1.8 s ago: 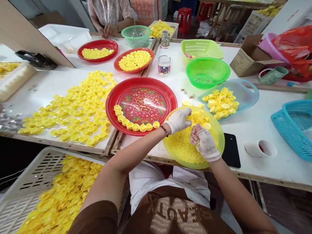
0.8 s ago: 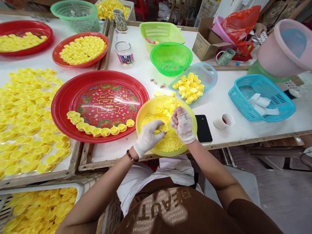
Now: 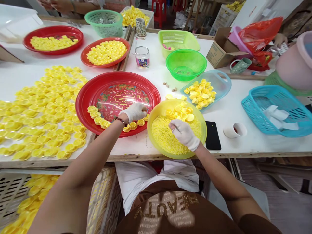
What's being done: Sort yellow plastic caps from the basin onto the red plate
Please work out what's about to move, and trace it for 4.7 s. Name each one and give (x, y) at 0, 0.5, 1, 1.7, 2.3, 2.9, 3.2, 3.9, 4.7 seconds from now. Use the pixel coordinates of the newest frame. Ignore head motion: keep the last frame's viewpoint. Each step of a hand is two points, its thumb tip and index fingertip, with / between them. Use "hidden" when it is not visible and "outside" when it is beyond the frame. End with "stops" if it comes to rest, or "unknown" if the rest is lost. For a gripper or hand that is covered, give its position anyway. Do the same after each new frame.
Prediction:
yellow plastic cap: hidden hidden (178, 130) (178, 130) (179, 127) (178, 127) (176, 125) (145, 129) (116, 133)
left hand: (145, 113)/(146, 114) (169, 113)/(170, 113) (173, 135)/(173, 131) (172, 135)/(174, 129) (175, 133)/(174, 126) (175, 133)/(173, 126) (174, 131)/(173, 123) unknown
right hand: (169, 126)/(169, 130) (162, 135)/(169, 139) (187, 104)/(183, 116) (194, 108)/(187, 119) (186, 118)/(181, 124) (181, 127)/(177, 127) (185, 127)/(181, 128) (182, 133)/(180, 131) (183, 133)/(180, 130)

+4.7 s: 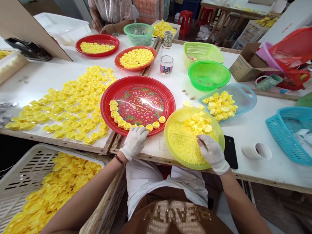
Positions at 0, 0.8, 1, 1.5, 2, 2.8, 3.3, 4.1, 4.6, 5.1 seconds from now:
yellow plastic cap: hidden hidden hidden hidden hidden hidden (193, 128) (189, 134) (165, 119) (141, 128)
left hand: (146, 136)/(149, 136) (136, 138)/(138, 131) (153, 139)/(156, 130) (160, 134)/(159, 132) (150, 138)/(155, 138) (195, 125)/(195, 123) (191, 130)/(193, 126) (191, 139)/(192, 132) (170, 123)/(171, 117) (140, 130)/(144, 127)
right hand: (199, 141)/(195, 138) (199, 142)/(196, 138) (198, 142)/(196, 139) (198, 142)/(196, 138) (198, 141)/(195, 138) (176, 149)/(179, 147) (208, 123)/(204, 131) (216, 119)/(210, 127) (189, 140)/(191, 144) (184, 141)/(183, 142)

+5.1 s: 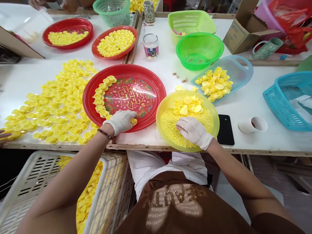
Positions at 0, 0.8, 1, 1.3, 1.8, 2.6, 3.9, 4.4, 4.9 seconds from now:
yellow plastic cap: hidden hidden hidden (187, 117) (187, 118) (187, 117) (138, 122) (132, 120) (132, 120)
left hand: (131, 123)/(136, 119) (187, 111)/(185, 113) (184, 116)/(185, 116) (184, 119)/(185, 117) (180, 120)/(184, 114) (178, 119)/(182, 116) (117, 134)/(119, 138) (114, 128)/(114, 130) unknown
right hand: (177, 127)/(177, 128) (203, 102)/(198, 113) (202, 98)/(197, 111) (207, 90)/(198, 104) (205, 97)/(203, 110) (187, 120)/(186, 113) (141, 122)/(137, 118) (168, 113)/(165, 113) (169, 134)/(173, 132)

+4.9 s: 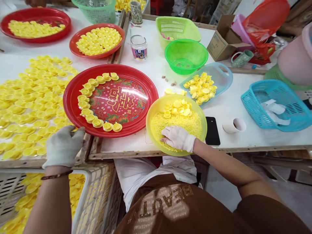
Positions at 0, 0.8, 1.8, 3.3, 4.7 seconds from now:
yellow plastic cap: hidden (168, 118) (168, 125) (128, 125) (128, 125)
right hand: (160, 139)/(164, 136) (190, 98)/(188, 111) (179, 120)/(180, 124) (191, 95)/(185, 110) (178, 121)/(174, 123)

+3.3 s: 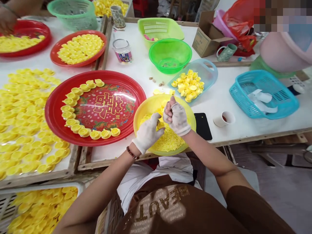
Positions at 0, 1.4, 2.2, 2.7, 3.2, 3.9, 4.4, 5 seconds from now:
yellow plastic cap: (160, 124) (159, 128) (157, 128) (124, 117) (125, 129) stops
yellow plastic cap: hidden hidden hidden hidden hidden (158, 116) (162, 128) (162, 127)
left hand: (161, 128)/(160, 119) (157, 131)/(158, 126) (155, 132)/(156, 128) (122, 122)/(124, 117) (127, 120)/(128, 117) (159, 119)/(158, 114) (159, 131)/(161, 126) (163, 132)/(160, 127)
right hand: (172, 95)/(170, 110) (165, 122)/(161, 124) (164, 125)/(159, 128) (170, 127)/(168, 129) (159, 131)/(161, 129) (171, 104)/(171, 114) (170, 102)/(167, 112) (165, 117)/(167, 121)

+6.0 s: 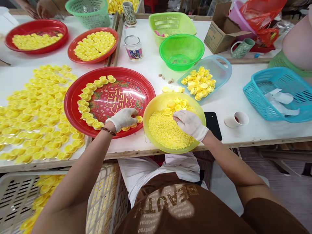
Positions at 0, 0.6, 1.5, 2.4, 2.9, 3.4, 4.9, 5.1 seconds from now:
yellow plastic cap: hidden hidden (171, 123) (166, 119) (143, 108) (143, 113) stops
right hand: (174, 119)/(173, 121) (176, 110)/(178, 118) (186, 96)/(184, 107) (178, 118)/(178, 120) (175, 125)/(174, 127) (169, 124)/(169, 124) (173, 85)/(174, 97) (175, 86)/(173, 98)

